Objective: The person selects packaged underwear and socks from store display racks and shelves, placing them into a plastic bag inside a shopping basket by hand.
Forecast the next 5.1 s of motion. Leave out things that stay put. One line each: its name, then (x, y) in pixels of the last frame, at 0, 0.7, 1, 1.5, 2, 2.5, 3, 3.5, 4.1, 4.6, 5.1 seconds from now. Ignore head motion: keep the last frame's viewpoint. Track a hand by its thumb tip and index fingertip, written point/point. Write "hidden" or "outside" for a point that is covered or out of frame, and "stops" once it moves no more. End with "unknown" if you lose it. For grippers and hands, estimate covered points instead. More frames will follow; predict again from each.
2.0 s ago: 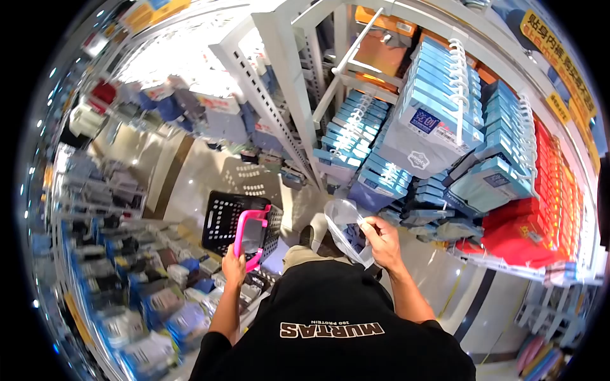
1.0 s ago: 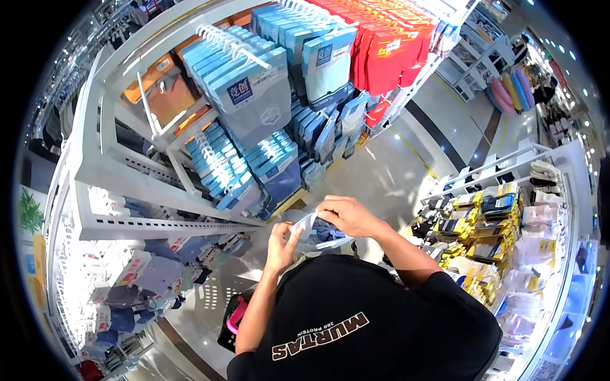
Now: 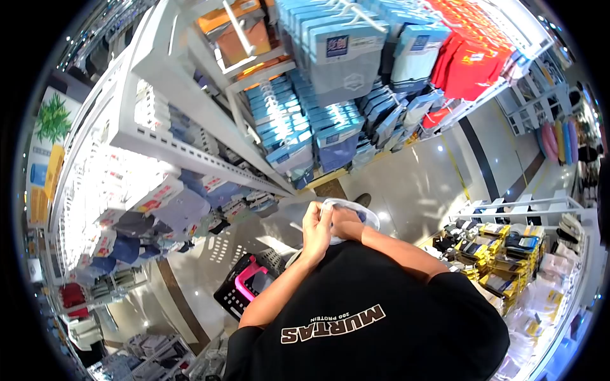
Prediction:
translucent plastic bag: (349, 219) (332, 220) (312, 225) (310, 237) (312, 242) (300, 235) (334, 219) (329, 225) (307, 234) (301, 238) (302, 232)
navy underwear pack with blue header: hidden (322, 222) (321, 219) (289, 100) (242, 51) (245, 51) (245, 51) (245, 51) (245, 51) hidden hidden
navy underwear pack with blue header: hidden hidden hidden hidden hidden hidden hidden (329, 230) (295, 120) (226, 62) (226, 96)
left hand: (330, 205)/(329, 212) (307, 207)/(307, 213) (279, 212)/(282, 219) (289, 223)/(289, 233) (285, 235)/(287, 243) (277, 226)/(279, 236) (303, 215)/(303, 223) (300, 211)/(300, 217) (277, 224)/(278, 232) (273, 231)/(274, 240) (272, 225)/(274, 233)
right hand: (326, 229)/(326, 209) (326, 229)/(321, 210) (330, 218)/(330, 207) (298, 79)/(298, 69) (237, 28)/(245, 26) (285, 198)/(282, 199) (309, 229)/(301, 212) (340, 231)/(332, 221) (314, 87)/(313, 80) (240, 30)/(248, 28) (273, 163)/(271, 158)

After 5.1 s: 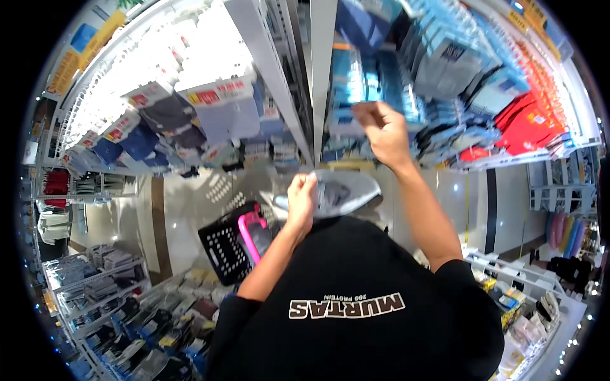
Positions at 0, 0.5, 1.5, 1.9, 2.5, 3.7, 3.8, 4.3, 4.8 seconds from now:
translucent plastic bag: (339, 193) (362, 198) (345, 197) (346, 203) (331, 194) (373, 201) (375, 201) (376, 195) (337, 192)
dark gray underwear pack with blue header: hidden hidden (392, 102) (368, 27) (365, 34) stops
pale pink underwear pack with blue header: hidden hidden hidden hidden hidden (335, 195) (341, 193) (360, 181) (392, 161)
left hand: (313, 175)/(311, 184) (340, 178)/(340, 179) (320, 178)/(320, 180) (317, 185)/(318, 187) (309, 175)/(311, 178) (379, 187)/(377, 188) (387, 192)/(385, 193) (356, 175)/(357, 176) (316, 174)/(318, 178)
right hand: (359, 113)/(355, 109) (332, 200)/(331, 178) (416, 83)/(413, 77) (392, 10)/(392, 10) (345, 166)/(342, 166) (332, 204)/(329, 196) (327, 198)/(323, 190) (351, 202)/(350, 189) (416, 145)/(408, 135)

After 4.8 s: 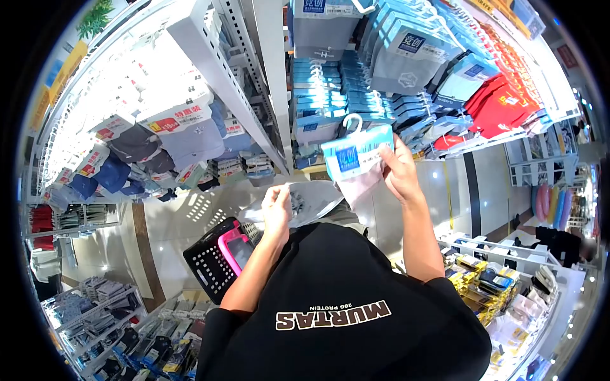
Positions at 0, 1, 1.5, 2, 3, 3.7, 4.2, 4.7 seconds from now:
translucent plastic bag: (310, 202) (307, 205) (303, 196) (346, 207) (310, 196) (319, 208) (312, 205) (343, 202)
pale pink underwear pack with blue header: (359, 165) (319, 26) (323, 55) (323, 55) (323, 55) hidden hidden hidden
light gray underwear pack with blue header: hidden hidden hidden hidden (354, 176) (336, 37) (329, 36) (329, 36)
left hand: (286, 186)/(288, 190) (279, 192)/(282, 194) (274, 184)/(277, 186) (339, 195)/(339, 196) (290, 178)/(291, 181) (286, 191)/(287, 194) (280, 186)/(282, 189) (322, 183)/(321, 184)
right hand: (382, 145)/(374, 136) (339, 48)/(347, 41) (301, 200)/(298, 197) (313, 217)/(307, 212) (365, 171)/(361, 160) (365, 21)/(363, 13) (340, 83)/(357, 63) (309, 211)/(305, 208)

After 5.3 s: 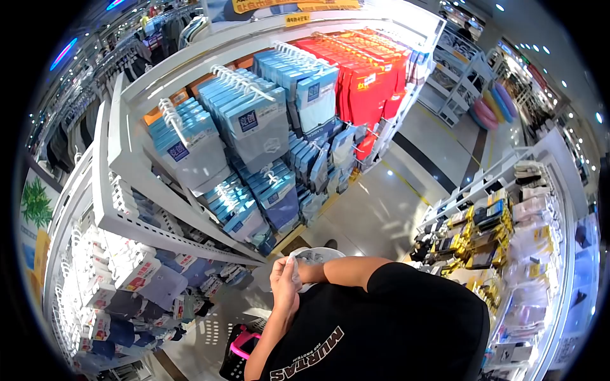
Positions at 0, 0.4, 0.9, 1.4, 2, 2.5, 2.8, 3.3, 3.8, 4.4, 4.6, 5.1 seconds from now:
translucent plastic bag: (315, 261) (311, 260) (270, 273) (265, 280) (273, 284) (262, 282) (276, 276) (304, 265) (291, 264) (264, 285) (267, 285) (275, 283)
light gray underwear pack with blue header: hidden hidden (280, 268) (256, 202) (198, 175) (200, 175) (200, 175) (200, 175) (200, 175) (200, 175) (200, 175) hidden
green striped underwear pack with blue header: hidden hidden hidden hidden hidden hidden hidden hidden (289, 271) (269, 227) (238, 192) (197, 175)
left hand: (289, 259)/(292, 262) (294, 258)/(296, 260) (246, 267)/(249, 267) (238, 282)/(240, 282) (243, 286)/(245, 286) (236, 283)/(240, 283) (255, 270)/(257, 271) (285, 262)/(287, 263) (263, 262)/(266, 262) (239, 283)/(242, 285) (239, 285)/(243, 286) (246, 285)/(249, 284)
right hand: (282, 280)/(275, 273) (282, 282)/(276, 273) (287, 269)/(284, 261) (269, 180)/(262, 171) (203, 153)/(205, 145) (256, 254)/(255, 254) (269, 294)/(263, 292) (283, 283)/(280, 279) (296, 270)/(289, 263) (275, 197)/(270, 197) (254, 157)/(248, 156) (209, 166)/(215, 156)

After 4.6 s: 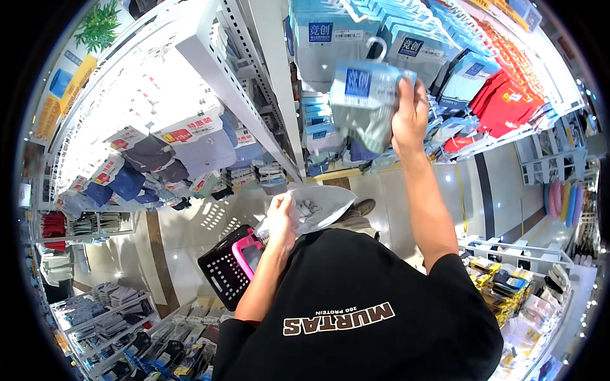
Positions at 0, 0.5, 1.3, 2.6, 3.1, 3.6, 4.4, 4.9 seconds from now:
translucent plastic bag: (316, 209) (325, 211) (343, 209) (314, 207) (328, 213) (327, 211) (371, 213) (371, 213)
green striped underwear pack with blue header: (368, 103) (329, 59) (332, 68) (332, 68) (332, 68) hidden hidden hidden
light gray underwear pack with blue header: hidden hidden hidden (348, 188) (383, 91) (334, 62) (340, 65) (340, 65)
left hand: (288, 193)/(292, 196) (295, 197)/(298, 197) (343, 193)/(344, 195) (292, 189)/(295, 191) (302, 198)/(305, 200) (300, 198)/(302, 198) (363, 201)/(364, 202) (347, 196)/(350, 196)
right hand: (406, 82)/(397, 77) (352, 58)/(357, 54) (316, 215)/(307, 209) (368, 174)/(365, 162) (422, 64)/(416, 54) (355, 91)/(358, 92) (329, 220)/(324, 214) (335, 213)/(331, 207)

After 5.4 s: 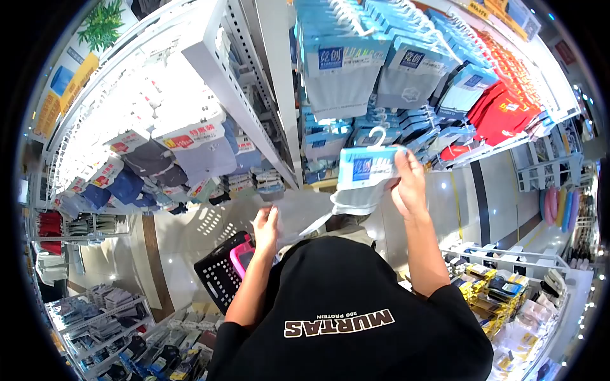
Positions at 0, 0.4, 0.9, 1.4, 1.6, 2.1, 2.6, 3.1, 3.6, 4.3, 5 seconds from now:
black shopping basket with pink handle: (225, 269) (225, 269) (225, 269) (225, 269) (237, 260) (294, 255) (387, 264) (435, 248) (476, 203) (511, 211) (504, 215)
translucent plastic bag: (300, 215) (242, 214) (154, 252) (217, 295) (266, 262) (289, 260) (349, 257) (392, 240) (427, 218) (458, 214) (455, 231)
light gray underwear pack with blue header: (366, 179) (367, 87) (341, 84) (341, 86) (341, 86) (341, 86) (341, 86) (341, 86) (341, 86) hidden hidden
left hand: (275, 209)/(276, 211) (199, 220)/(200, 217) (127, 314)/(125, 309) (228, 268)/(231, 267) (230, 257)/(245, 258) (269, 244)/(270, 250) (338, 237)/(335, 244) (387, 222)/(377, 228) (429, 210)/(422, 214) (473, 219)/(463, 219) (459, 216)/(448, 219)
right hand: (399, 153)/(391, 148) (419, 58)/(406, 53) (366, 67)/(378, 55) (346, 191)/(349, 177) (327, 227)/(329, 215) (385, 241)/(387, 240) (413, 255)/(413, 255) (423, 258)/(423, 258) (457, 241)/(456, 242) (475, 217)/(474, 218) (469, 219)/(468, 219)

